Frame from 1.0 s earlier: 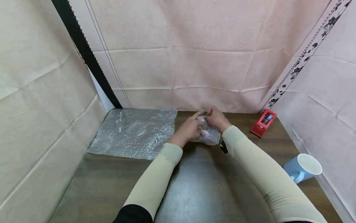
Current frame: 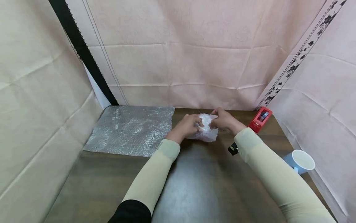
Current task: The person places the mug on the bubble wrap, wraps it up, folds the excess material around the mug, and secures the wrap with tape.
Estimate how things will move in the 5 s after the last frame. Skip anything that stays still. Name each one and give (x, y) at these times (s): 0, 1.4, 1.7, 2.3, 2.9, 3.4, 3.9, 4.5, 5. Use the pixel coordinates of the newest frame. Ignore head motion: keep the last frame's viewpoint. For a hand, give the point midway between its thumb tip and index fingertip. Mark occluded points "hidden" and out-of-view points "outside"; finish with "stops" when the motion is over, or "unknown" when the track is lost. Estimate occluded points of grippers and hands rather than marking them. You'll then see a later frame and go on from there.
right hand: (209, 119) (210, 127) (209, 128) (219, 125) (263, 119) (258, 119) (260, 121) (256, 123) (254, 125)

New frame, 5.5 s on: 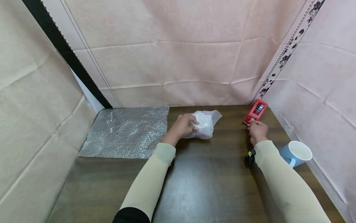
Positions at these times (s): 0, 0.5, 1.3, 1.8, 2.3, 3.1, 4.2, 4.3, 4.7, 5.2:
right hand: (249, 120) (249, 119) (247, 124) (246, 127) (247, 122) stops

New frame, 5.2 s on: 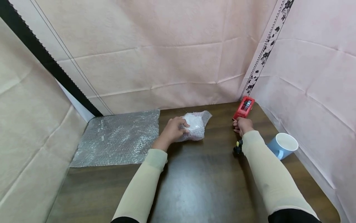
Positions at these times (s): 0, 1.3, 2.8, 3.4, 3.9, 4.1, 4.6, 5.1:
left hand: (188, 130) (188, 130) (188, 131) (191, 132) (193, 132) (193, 132) (188, 124) (190, 122)
right hand: (235, 119) (234, 123) (226, 115) (193, 110) (189, 119) stops

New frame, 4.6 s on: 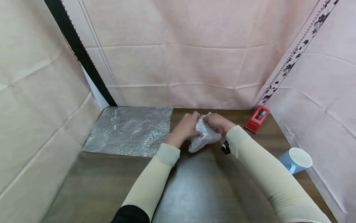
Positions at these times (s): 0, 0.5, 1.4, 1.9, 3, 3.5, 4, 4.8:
bubble-wrapped red mug: (205, 133) (204, 134) (205, 132) (206, 130) (204, 131) (205, 132) (204, 133) (215, 119)
left hand: (201, 126) (203, 124) (201, 126) (201, 125) (201, 127) (201, 127) (194, 132) (207, 121)
right hand: (203, 122) (203, 121) (210, 121) (214, 138) (212, 137) (222, 140) (210, 135) (219, 119)

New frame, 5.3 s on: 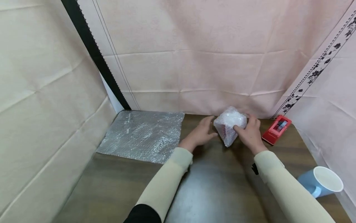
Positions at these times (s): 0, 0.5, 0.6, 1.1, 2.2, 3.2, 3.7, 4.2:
bubble-wrapped red mug: (227, 127) (227, 127) (228, 127) (236, 130) (236, 126) stops
bubble wrap sheet: (144, 135) (145, 135) (145, 135) (165, 137) (179, 140) (184, 140) stops
light blue mug: (320, 181) (320, 181) (320, 181) (320, 181) (320, 181) (320, 181) (304, 172) (291, 164)
left hand: (213, 125) (153, 142) (155, 144) (174, 146) (162, 148) (166, 145) stops

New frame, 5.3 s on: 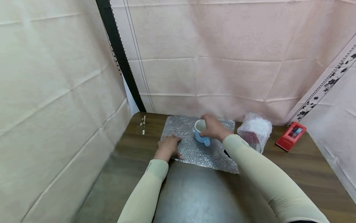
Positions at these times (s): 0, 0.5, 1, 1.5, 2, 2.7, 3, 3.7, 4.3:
bubble wrap sheet: (200, 145) (200, 145) (200, 145) (199, 142) (199, 144) (199, 144) (199, 144) (201, 146) (208, 146)
left hand: (181, 147) (180, 147) (181, 147) (181, 147) (181, 147) (181, 147) (175, 140) (172, 139) (194, 126)
right hand: (199, 126) (219, 114) (227, 116) (218, 117) (201, 126) stops

